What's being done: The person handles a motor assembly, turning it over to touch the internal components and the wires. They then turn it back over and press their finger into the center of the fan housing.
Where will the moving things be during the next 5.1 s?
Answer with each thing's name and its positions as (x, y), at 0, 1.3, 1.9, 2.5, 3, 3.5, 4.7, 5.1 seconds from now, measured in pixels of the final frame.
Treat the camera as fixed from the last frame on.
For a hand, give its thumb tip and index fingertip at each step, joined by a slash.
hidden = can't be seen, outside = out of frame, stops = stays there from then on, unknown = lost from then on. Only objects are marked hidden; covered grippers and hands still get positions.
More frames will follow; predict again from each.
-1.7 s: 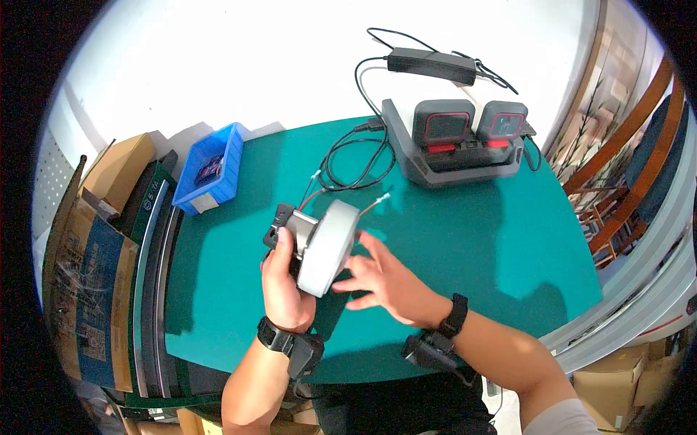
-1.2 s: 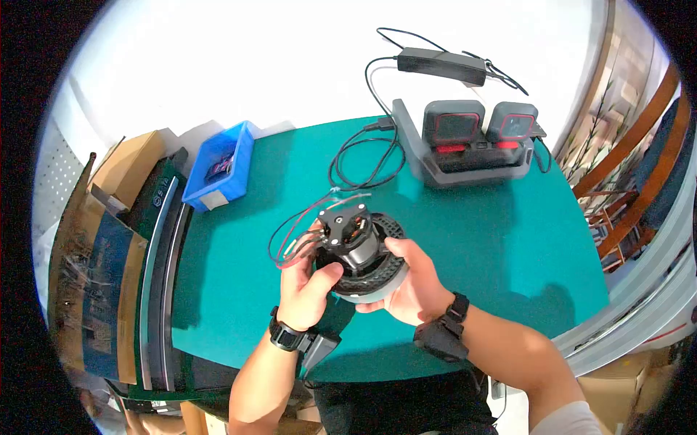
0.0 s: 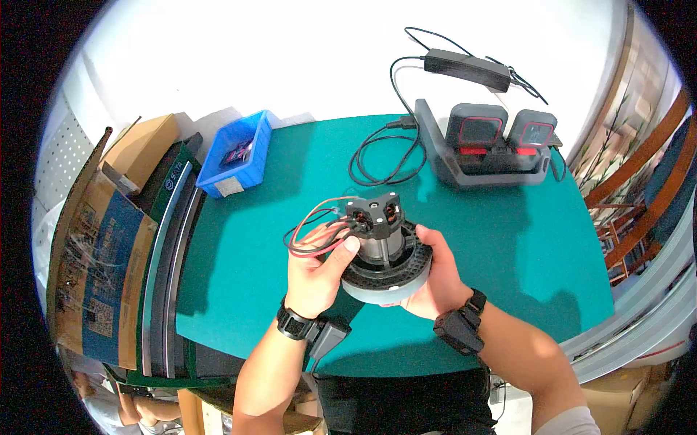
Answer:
left hand: (358, 245)/(356, 224) (369, 266)/(367, 229) (369, 265)/(364, 227) (367, 257)/(360, 229) (365, 259)/(361, 232) (362, 260)/(360, 234) (355, 254)/(336, 202) (358, 251)/(341, 207)
right hand: (420, 225)/(373, 235) (414, 223)/(369, 242) (415, 225)/(369, 244) (415, 225)/(370, 247) (411, 227)/(370, 245) (409, 228)/(368, 245) stops

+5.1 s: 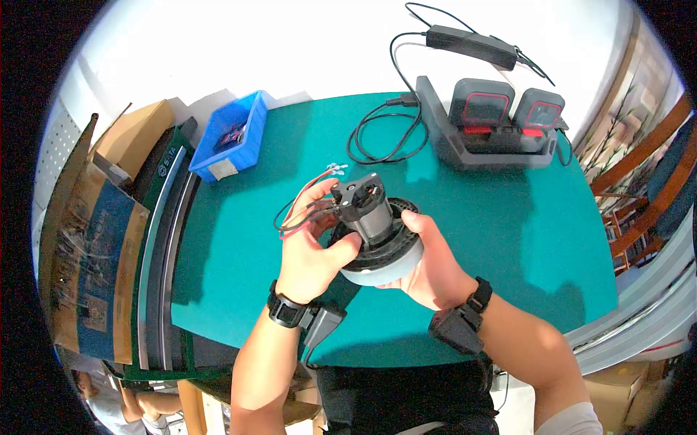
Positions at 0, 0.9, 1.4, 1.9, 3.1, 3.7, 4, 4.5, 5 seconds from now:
left hand: (355, 232)/(337, 184) (356, 232)/(335, 186) (356, 234)/(334, 186) (360, 241)/(340, 190) (370, 225)/(358, 197) (365, 226)/(348, 197) (367, 227)/(351, 199) (373, 237)/(349, 197) (384, 252)/(359, 202)
right hand: (408, 210)/(370, 221) (414, 202)/(367, 229) (409, 211)/(368, 222) (402, 215)/(369, 220) (394, 222)/(365, 226) (401, 215)/(365, 222) (398, 215)/(363, 221) (433, 198)/(417, 208) (409, 267)/(423, 280)

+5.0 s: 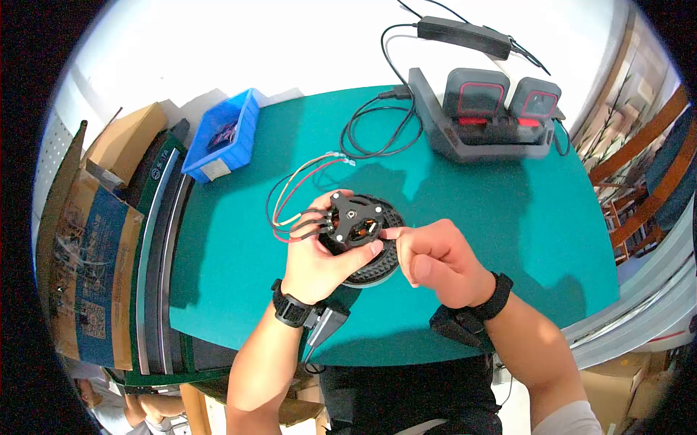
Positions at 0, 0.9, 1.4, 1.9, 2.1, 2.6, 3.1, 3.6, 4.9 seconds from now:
black and silver fan motor assembly with wires: (359, 233) (361, 233) (360, 230) (367, 226) (369, 224) (373, 233) stops
left hand: (378, 249)/(351, 198) (381, 250)/(354, 200) (378, 250)/(347, 195) (378, 253)/(352, 200) (383, 253)/(351, 191) (382, 254)/(360, 195) (381, 257)/(359, 195) (370, 257)/(360, 193) (362, 261)/(356, 203)
right hand: (403, 264)/(419, 277) (382, 300)/(419, 287) (376, 290)/(411, 284) (379, 302)/(412, 292) (378, 297)/(409, 291) (405, 221)/(414, 216) (403, 228)/(405, 213) (401, 230)/(402, 218) (388, 258)/(395, 202)

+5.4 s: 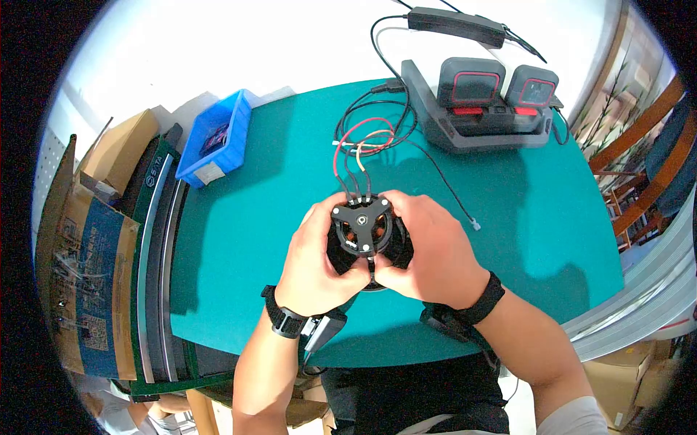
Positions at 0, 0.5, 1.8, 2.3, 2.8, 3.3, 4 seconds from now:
left hand: (359, 259)/(350, 202) (356, 257)/(349, 199) (354, 242)/(339, 185) (353, 239)/(332, 187) (329, 236)/(329, 190) (276, 221)/(330, 191) (311, 226)/(330, 191)
right hand: (381, 258)/(387, 198) (384, 256)/(387, 198) (413, 205)/(355, 206) (398, 211)/(355, 213) (388, 228)/(348, 223) (385, 243)/(366, 208) (385, 244)/(364, 209)

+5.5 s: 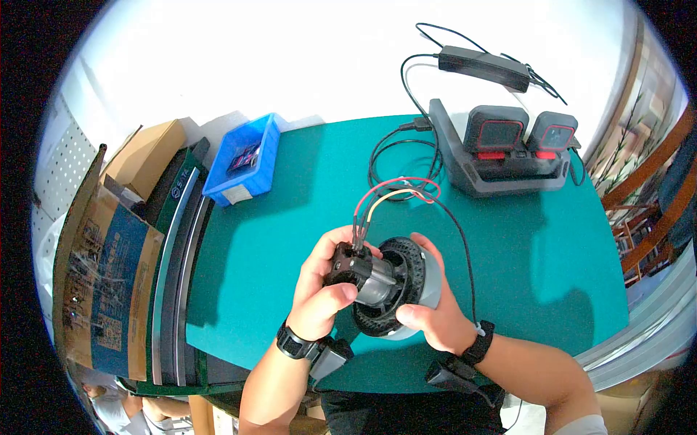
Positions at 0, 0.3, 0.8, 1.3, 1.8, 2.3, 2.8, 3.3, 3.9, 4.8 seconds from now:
black and silver fan motor assembly with wires: (383, 284) (384, 285) (387, 284) (383, 283) (386, 283) (392, 281) (387, 278) (391, 283) (392, 282) (398, 285)
left hand: (357, 291)/(360, 228) (352, 290)/(363, 231) (352, 291)/(361, 231) (341, 279)/(360, 230) (342, 279)/(361, 231) (376, 280)/(359, 232) (369, 268)/(359, 250) (375, 273)/(364, 247) (366, 267)/(361, 247) (376, 281)/(367, 249)

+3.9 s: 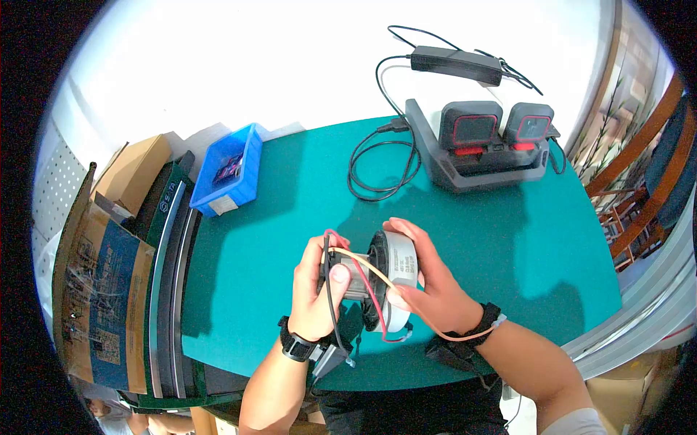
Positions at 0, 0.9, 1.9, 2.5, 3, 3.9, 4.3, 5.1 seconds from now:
black and silver fan motor assembly with wires: (374, 279) (379, 281) (375, 257) (368, 253) (352, 260) (346, 258) stops
left hand: (347, 266)/(342, 247) (355, 278)/(347, 248) (348, 260)/(336, 232) (339, 250)/(334, 234) (322, 236)/(328, 232) unknown
right hand: (387, 293)/(395, 223) (399, 298)/(394, 222) (405, 248)/(398, 215) (392, 261)/(390, 219) (402, 248)/(385, 235) (383, 276)/(388, 240) (391, 270)/(388, 250) (390, 287)/(385, 264)

